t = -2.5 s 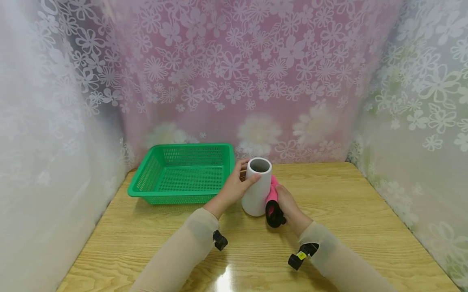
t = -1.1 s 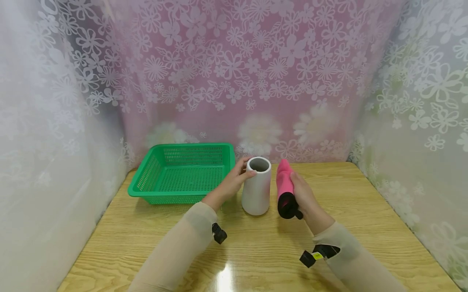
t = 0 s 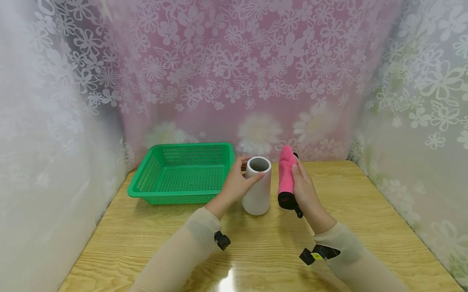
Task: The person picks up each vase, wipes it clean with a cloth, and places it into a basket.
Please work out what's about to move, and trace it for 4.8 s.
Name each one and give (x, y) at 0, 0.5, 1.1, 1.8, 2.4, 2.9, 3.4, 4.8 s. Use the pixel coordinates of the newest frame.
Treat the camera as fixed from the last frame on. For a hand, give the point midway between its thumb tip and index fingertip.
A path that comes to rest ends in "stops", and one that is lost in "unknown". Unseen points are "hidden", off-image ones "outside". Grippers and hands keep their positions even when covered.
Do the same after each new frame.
pink cloth with black trim: (287, 178) (283, 172) (276, 170) (270, 171) (270, 173) (269, 174) (271, 177) (270, 201)
right hand: (298, 157) (293, 154) (285, 156) (275, 159) (276, 161) (277, 162) (277, 166) (278, 180)

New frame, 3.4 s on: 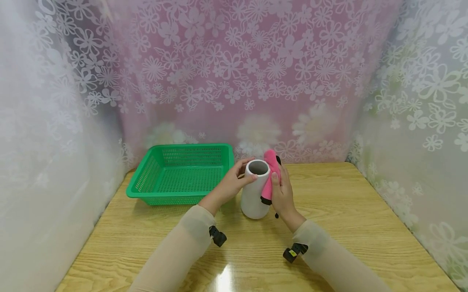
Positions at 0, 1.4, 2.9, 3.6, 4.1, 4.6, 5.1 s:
pink cloth with black trim: (271, 178) (270, 202) (275, 200) (283, 179) (279, 171) (270, 173) (266, 174)
right hand: (276, 166) (277, 180) (284, 183) (296, 162) (289, 155) (278, 158) (274, 162)

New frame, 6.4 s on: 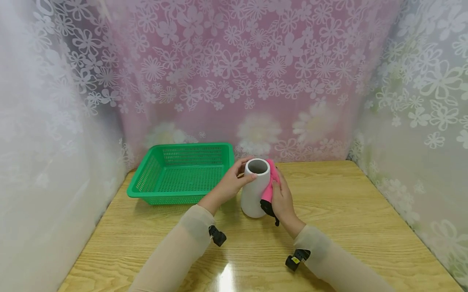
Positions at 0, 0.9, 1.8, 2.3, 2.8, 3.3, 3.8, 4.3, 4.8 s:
pink cloth with black trim: (270, 189) (270, 199) (270, 203) (272, 204) (275, 202) (278, 197) (283, 189) (286, 182) (284, 173)
right hand: (278, 170) (278, 180) (278, 184) (278, 184) (279, 184) (284, 181) (290, 171) (295, 162) (294, 152)

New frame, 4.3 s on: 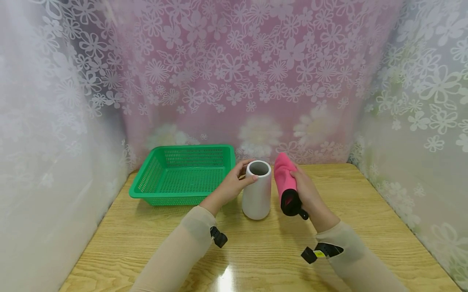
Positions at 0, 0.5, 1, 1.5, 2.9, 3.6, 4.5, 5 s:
pink cloth with black trim: (287, 184) (285, 175) (278, 168) (269, 173) (269, 177) (271, 179) (270, 196) (270, 200)
right hand: (295, 164) (295, 154) (287, 153) (277, 161) (279, 165) (281, 166) (279, 177) (280, 181)

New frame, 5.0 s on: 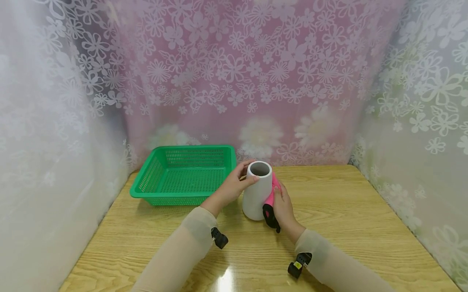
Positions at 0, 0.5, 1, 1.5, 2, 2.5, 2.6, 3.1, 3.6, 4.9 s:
pink cloth with black trim: (271, 201) (271, 205) (272, 206) (272, 206) (276, 203) (279, 196) (280, 196) (284, 191) (287, 188) (286, 183)
right hand: (281, 181) (280, 183) (279, 185) (280, 186) (284, 185) (289, 179) (290, 177) (296, 172) (299, 169) (300, 164)

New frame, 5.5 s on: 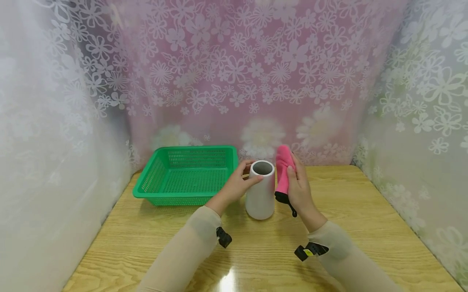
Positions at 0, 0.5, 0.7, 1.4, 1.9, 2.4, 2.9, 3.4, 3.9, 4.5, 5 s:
pink cloth with black trim: (283, 174) (277, 172) (274, 172) (270, 172) (272, 175) (274, 176) (274, 184) (274, 194) (274, 204) (275, 208) (277, 209)
right hand: (293, 158) (286, 158) (282, 160) (277, 163) (282, 163) (284, 164) (283, 169) (283, 173) (283, 183) (282, 186) (279, 186)

